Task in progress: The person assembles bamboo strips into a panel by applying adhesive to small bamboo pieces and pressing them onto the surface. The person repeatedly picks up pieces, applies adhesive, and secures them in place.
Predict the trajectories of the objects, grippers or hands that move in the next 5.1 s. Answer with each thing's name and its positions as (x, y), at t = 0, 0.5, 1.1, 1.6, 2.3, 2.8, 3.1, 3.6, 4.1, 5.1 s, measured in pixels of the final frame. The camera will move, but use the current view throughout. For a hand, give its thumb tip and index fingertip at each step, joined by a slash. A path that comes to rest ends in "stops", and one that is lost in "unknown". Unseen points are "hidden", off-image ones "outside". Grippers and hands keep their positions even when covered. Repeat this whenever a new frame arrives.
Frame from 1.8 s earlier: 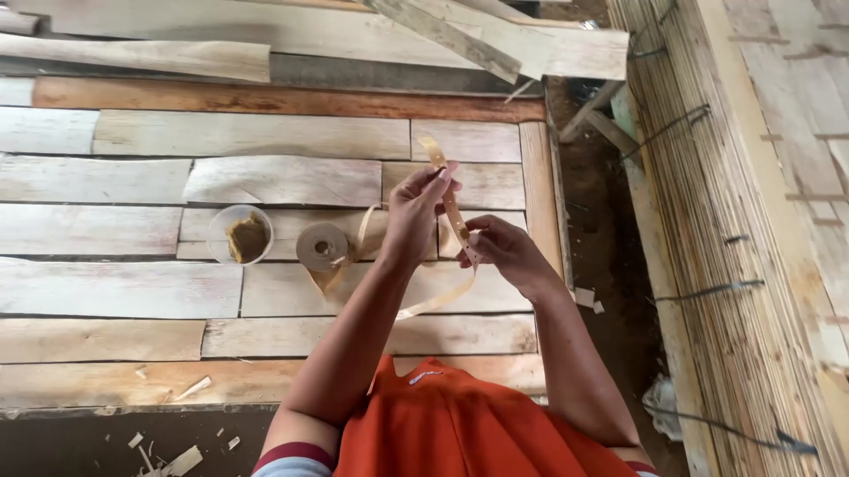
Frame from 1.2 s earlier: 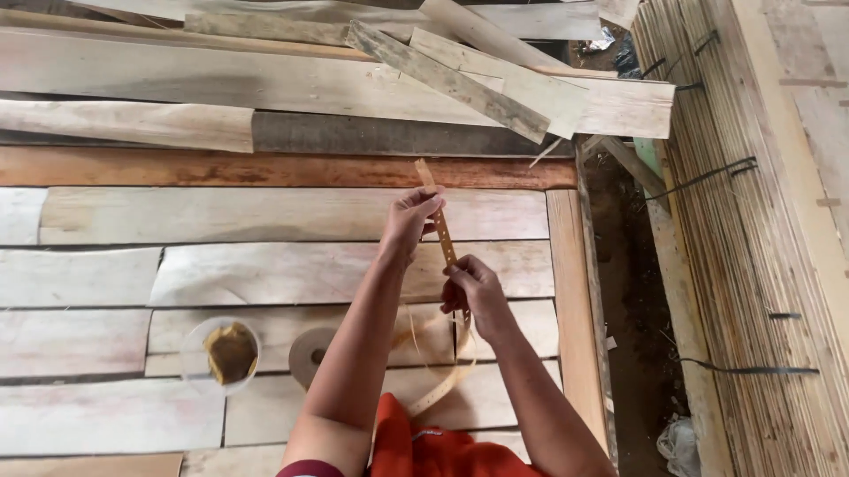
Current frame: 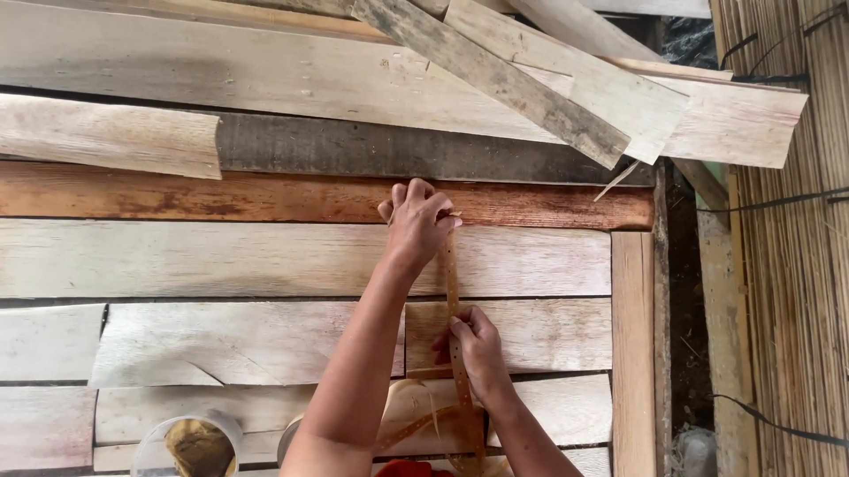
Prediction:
long perforated brown paper tape strip: (452, 291) (452, 305) (454, 344) (452, 340) (453, 346) (454, 352) (457, 358) (447, 386) (468, 353) (503, 362)
left hand: (459, 222)/(450, 214) (453, 216)/(439, 195) (458, 240)/(460, 216) (456, 253)/(458, 216) (459, 280)/(466, 248) (463, 308)/(464, 249) (458, 313)/(465, 249) (454, 314)/(463, 247) (458, 311)/(445, 228) (454, 321)/(454, 228)
right hand: (452, 318)/(449, 325) (452, 317)/(443, 322) (450, 313)/(442, 328) (447, 312)/(441, 327) (442, 311)/(437, 326) (449, 310)/(441, 323) (450, 315)/(446, 327) (434, 313)/(429, 331) (443, 232)/(489, 226) (441, 266)/(482, 242)

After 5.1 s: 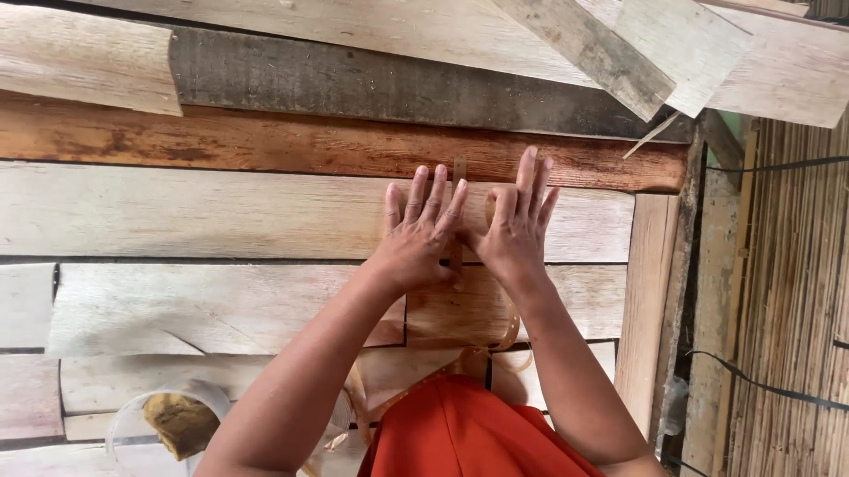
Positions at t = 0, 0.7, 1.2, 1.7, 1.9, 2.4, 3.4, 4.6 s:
long perforated brown paper tape strip: (509, 334) (526, 412) outside outside outside outside outside outside
left hand: (457, 289)/(462, 185) (462, 274)/(487, 215) outside outside outside outside outside outside
right hand: (444, 228)/(492, 202) (495, 305)/(504, 303) outside outside outside/(481, 475) (342, 437)/(361, 421) outside (278, 400)/(288, 394)

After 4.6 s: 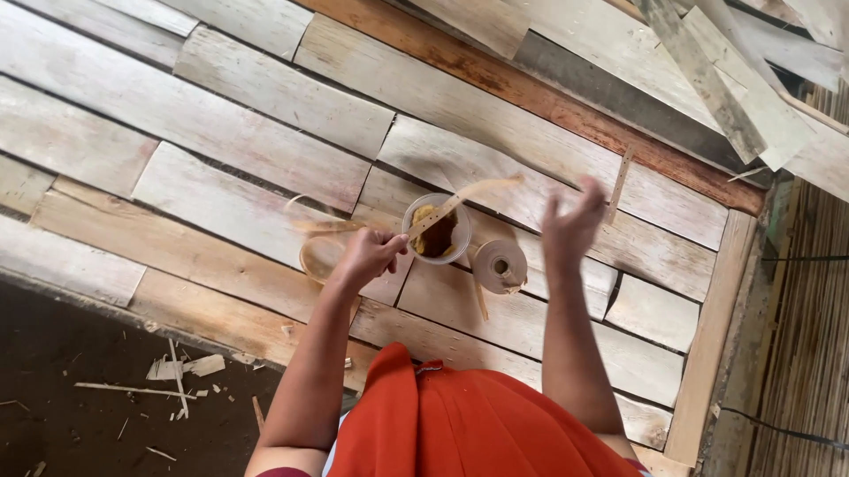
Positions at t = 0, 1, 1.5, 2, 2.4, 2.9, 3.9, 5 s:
long perforated brown paper tape strip: (422, 225) (414, 228) (411, 232) (555, 270) (603, 378) (685, 406) (636, 317) (619, 328)
left hand: (406, 240)/(407, 254) (424, 219)/(425, 246) (412, 227)/(427, 249) (555, 326)/(565, 291) (618, 298)/(623, 292) (728, 366)/(720, 361) (648, 260)/(647, 254) (622, 256)/(621, 251)
right hand: (557, 193)/(583, 178) (407, 267)/(425, 211) (415, 279)/(428, 215) (564, 255)/(573, 226) (628, 354)/(634, 341) (698, 384)/(690, 368) (643, 319)/(641, 311) (632, 314)/(648, 292)

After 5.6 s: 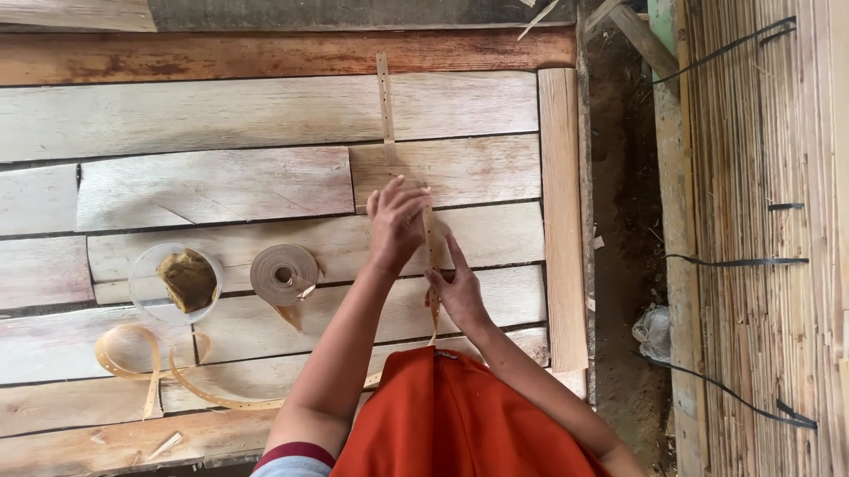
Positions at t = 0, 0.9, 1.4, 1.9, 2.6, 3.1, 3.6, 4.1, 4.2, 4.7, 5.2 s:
long perforated brown paper tape strip: (432, 285) (431, 308) (434, 307) (430, 306) (427, 316) (424, 330) (423, 335) (394, 352) (385, 327) (427, 279) (426, 271)
left hand: (422, 207)/(432, 204) (434, 230)/(435, 200) (435, 241)/(434, 201) (437, 252)/(434, 201) (439, 262)/(442, 230) (441, 277)/(441, 231) (441, 294)/(442, 233) (435, 286)/(442, 232) (437, 287)/(441, 232) stops
right hand: (426, 275)/(449, 234) (424, 274)/(447, 233) (431, 275)/(443, 274) (426, 279)/(437, 283) (429, 278)/(440, 284) (433, 294)/(441, 290) (438, 295)/(445, 290) (423, 278)/(428, 272) (446, 246)/(464, 234) (422, 212)/(458, 185) (419, 176)/(461, 164)

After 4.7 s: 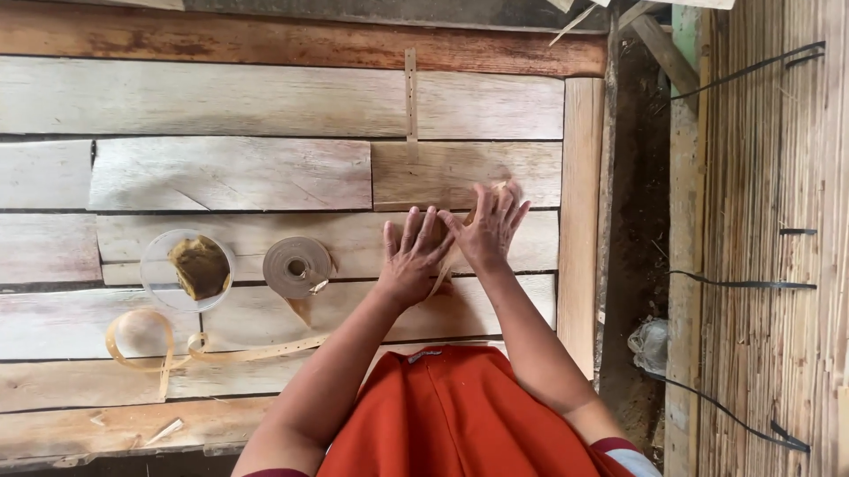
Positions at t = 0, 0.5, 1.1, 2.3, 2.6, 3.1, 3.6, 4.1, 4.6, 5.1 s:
long perforated brown paper tape strip: (438, 281) (437, 272) (415, 323) (415, 348) (421, 388) (403, 345) (227, 376) (239, 370) (353, 371) (365, 347)
clear plastic cup with yellow sponge: (188, 269) (188, 269) (188, 269) (188, 269) (188, 269) (188, 269) (188, 269) (247, 288) (373, 307) (373, 307)
left hand: (453, 295)/(456, 235) (450, 294)/(454, 231) (447, 291)/(437, 219) (452, 293)/(456, 233) (487, 318)/(488, 273) (391, 355)/(403, 354) (208, 389)/(230, 384) (219, 403)/(245, 387) (327, 416)/(336, 409) (339, 361)/(344, 370)
right hand: (437, 212)/(476, 187) (437, 176)/(480, 166) (438, 246)/(472, 204) (445, 302)/(473, 258) (516, 309)/(528, 276) (476, 320)/(475, 291) (220, 287)/(214, 247) (270, 297)/(267, 245) (426, 349)/(443, 294) (492, 300)/(498, 248)

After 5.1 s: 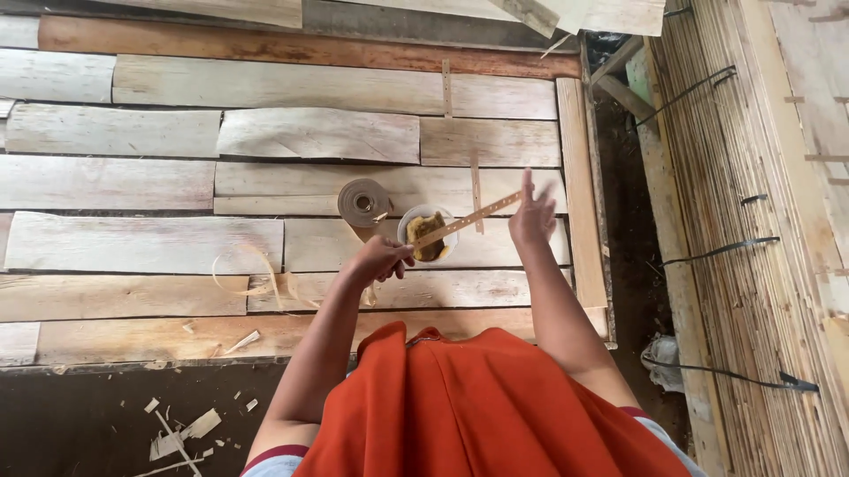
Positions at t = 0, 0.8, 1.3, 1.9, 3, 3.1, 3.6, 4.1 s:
long perforated brown paper tape strip: (431, 238) (428, 219) (418, 226) (432, 267) (527, 290) (546, 290) (686, 291) (689, 221)
left hand: (411, 249)/(413, 261) (417, 234)/(418, 248) (426, 219)/(429, 240) (442, 205)/(457, 206) (503, 309)/(510, 283) (509, 311)/(519, 268) (634, 281)/(634, 276) (634, 225)/(623, 214)
right hand: (525, 218)/(527, 171) (411, 272)/(415, 222) (420, 267)/(424, 219) (430, 257)/(425, 235) (621, 214)/(622, 215) (645, 222)/(644, 225) (842, 259)/(826, 259) (840, 174)/(831, 176)

